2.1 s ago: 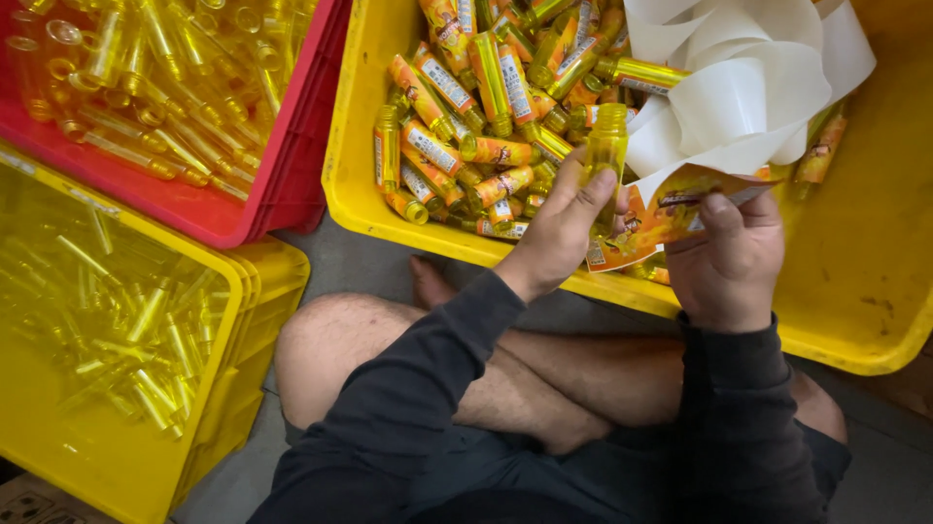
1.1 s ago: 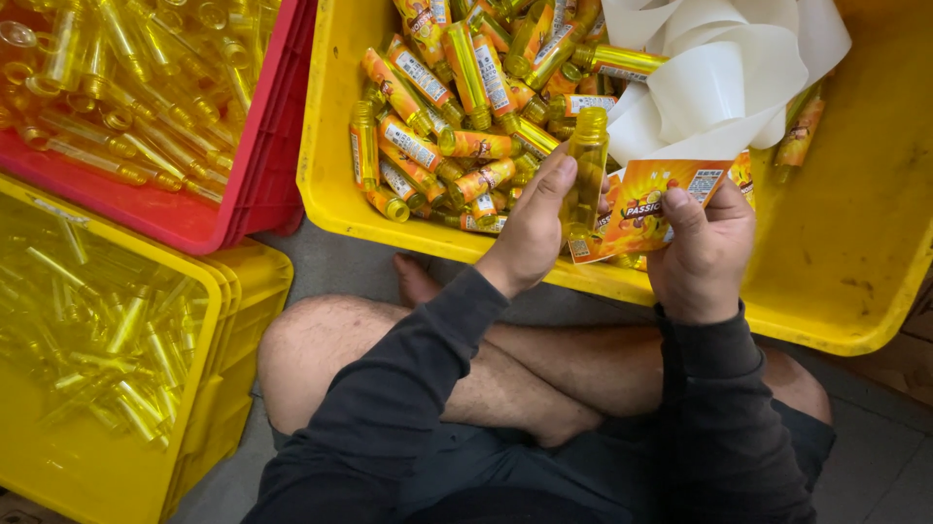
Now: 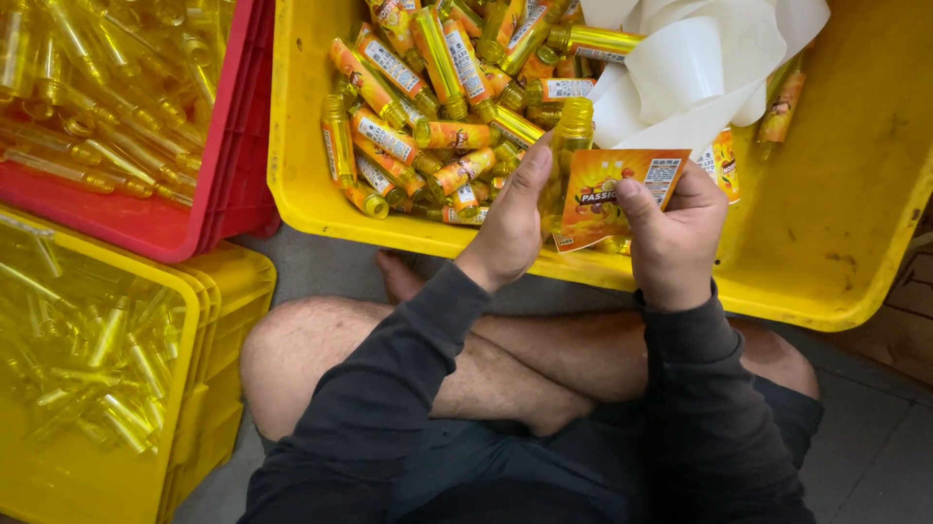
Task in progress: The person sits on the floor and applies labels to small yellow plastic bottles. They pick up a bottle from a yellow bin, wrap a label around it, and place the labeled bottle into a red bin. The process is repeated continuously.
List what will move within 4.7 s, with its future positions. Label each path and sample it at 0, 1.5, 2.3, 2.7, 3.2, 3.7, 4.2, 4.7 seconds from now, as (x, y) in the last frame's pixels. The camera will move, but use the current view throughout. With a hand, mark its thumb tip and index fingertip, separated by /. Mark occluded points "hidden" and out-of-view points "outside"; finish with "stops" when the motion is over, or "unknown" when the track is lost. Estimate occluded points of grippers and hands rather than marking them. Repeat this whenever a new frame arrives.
small yellow plastic bottle: (569, 163) (571, 169) (581, 172) (585, 171) (566, 178) (598, 182) (607, 189) (610, 184)
orange printed label: (621, 196) (610, 198) (615, 188) (618, 185) (592, 200) (611, 196) stops
left hand: (556, 153)/(590, 112) (553, 166)/(589, 125) (608, 241)/(605, 153) (611, 232)/(608, 151) (519, 128)/(608, 119) (592, 202)/(609, 163) (595, 211)/(607, 178) (595, 196)/(601, 162)
right hand: (628, 185)/(637, 171) (617, 187)/(622, 168) (654, 158)/(638, 176) (660, 154)/(644, 172) (631, 166)/(620, 189) (656, 160)/(640, 181) (647, 166)/(631, 191) (650, 167)/(631, 183)

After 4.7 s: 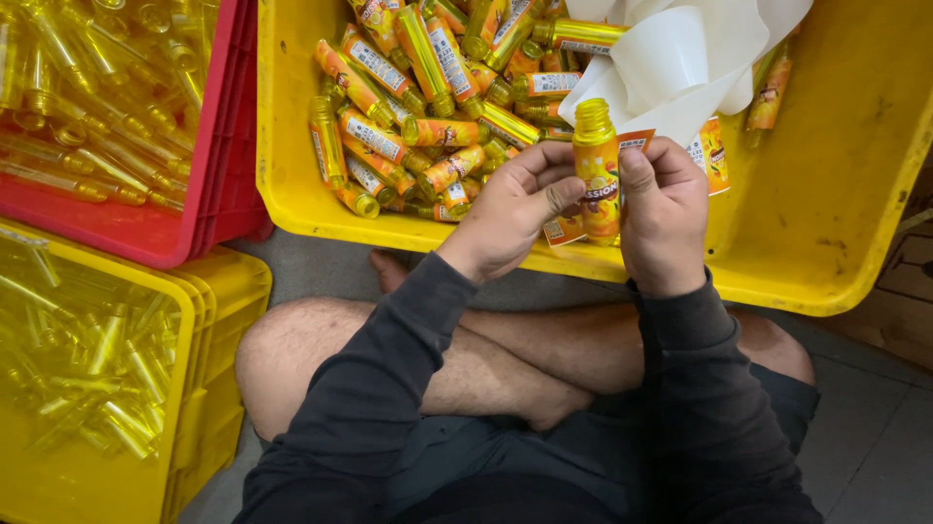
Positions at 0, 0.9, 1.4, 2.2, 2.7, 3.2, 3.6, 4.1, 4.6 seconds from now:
small yellow plastic bottle: (596, 172) (521, 162) (358, 28) (354, 8) stops
orange printed label: (601, 183) (534, 162) (355, 23) (351, 2) stops
orange printed label: (569, 221) (569, 221) (569, 221) (610, 113) (601, 216) (595, 210) (743, 134) (483, 177) (49, 197)
white label backing strip: (681, 65) (681, 65) (681, 65) (678, 22) (678, 41) (674, 49) (681, 55) (700, 34) (700, 34)
left hand: (583, 185)/(588, 151) (522, 153)/(513, 143) (497, 125)/(430, 44) (562, 168)/(571, 144) (581, 201)/(604, 174) (575, 211)/(609, 192) (560, 201)/(578, 165) (483, 192)/(459, 112) (172, 221)/(90, 168)
right hand: (638, 153)/(620, 170) (571, 191)/(579, 167) (632, 189)/(717, 135) (641, 203)/(708, 117) (594, 185)/(598, 161) (596, 211)/(601, 183) (823, 135)/(800, 126) (528, 220)/(572, 178) (198, 147)/(220, 159)

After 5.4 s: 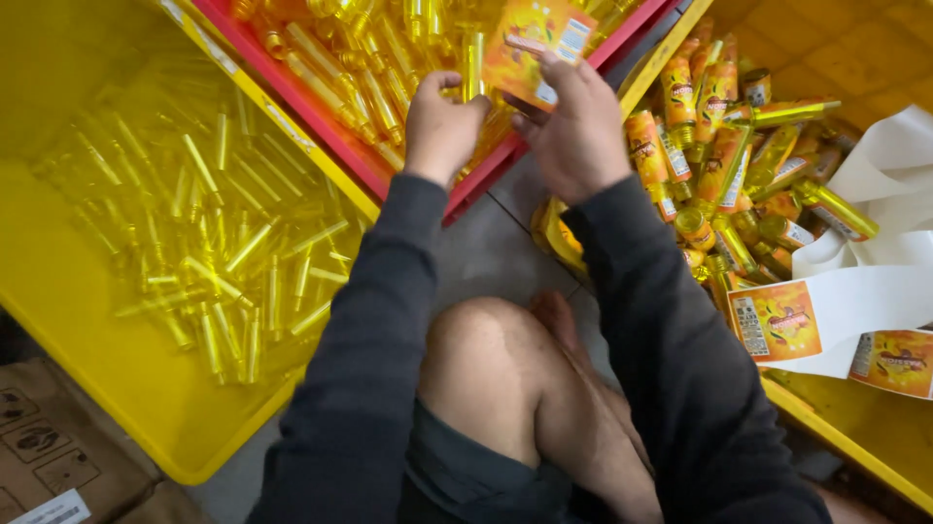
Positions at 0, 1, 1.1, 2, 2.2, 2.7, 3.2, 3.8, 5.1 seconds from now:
orange printed label: (536, 51) (904, 316) (872, 309) outside outside (891, 332) (868, 327) (847, 323) (849, 326)
small yellow plastic bottle: (474, 70) (822, 298) (809, 279) (824, 238) (780, 222) (834, 280) (869, 291) (883, 299) (877, 305)
left hand: (481, 104)/(459, 81) (821, 302)/(800, 246) (823, 290)/(801, 237) (837, 227)/(807, 217) (781, 197)/(787, 175) (844, 294)/(816, 230) (870, 285)/(890, 252) (885, 290)/(910, 264) (890, 329)/(908, 277)
right hand: (551, 65)/(538, 49) (922, 348)/outside (894, 353)/(911, 323) outside outside (915, 349)/(932, 338) (906, 332)/(909, 323) (878, 330)/(883, 319) (913, 333)/(869, 334)

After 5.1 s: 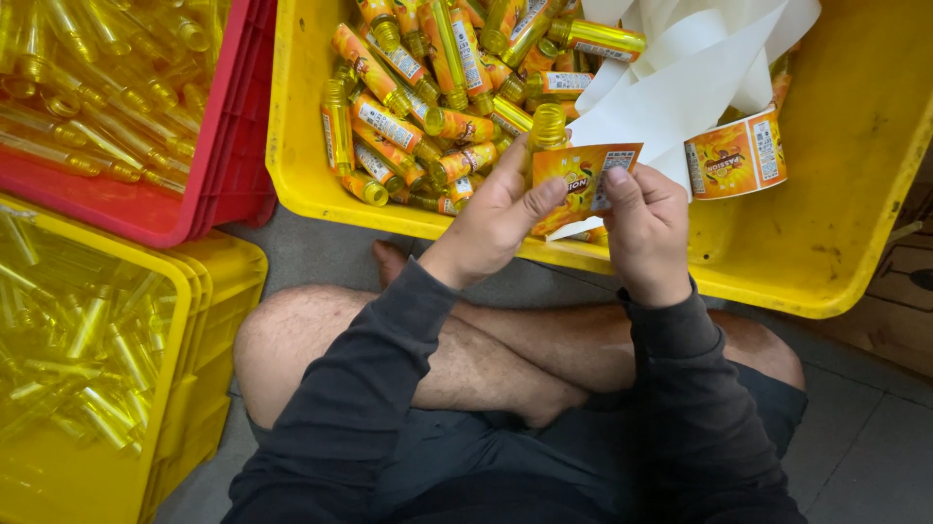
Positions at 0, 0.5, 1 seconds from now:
left hand: (560, 190)/(569, 124) (589, 255)/(577, 139) (565, 186)/(585, 137)
right hand: (622, 172)/(594, 190) (644, 169)/(611, 180) (633, 173)/(601, 186)

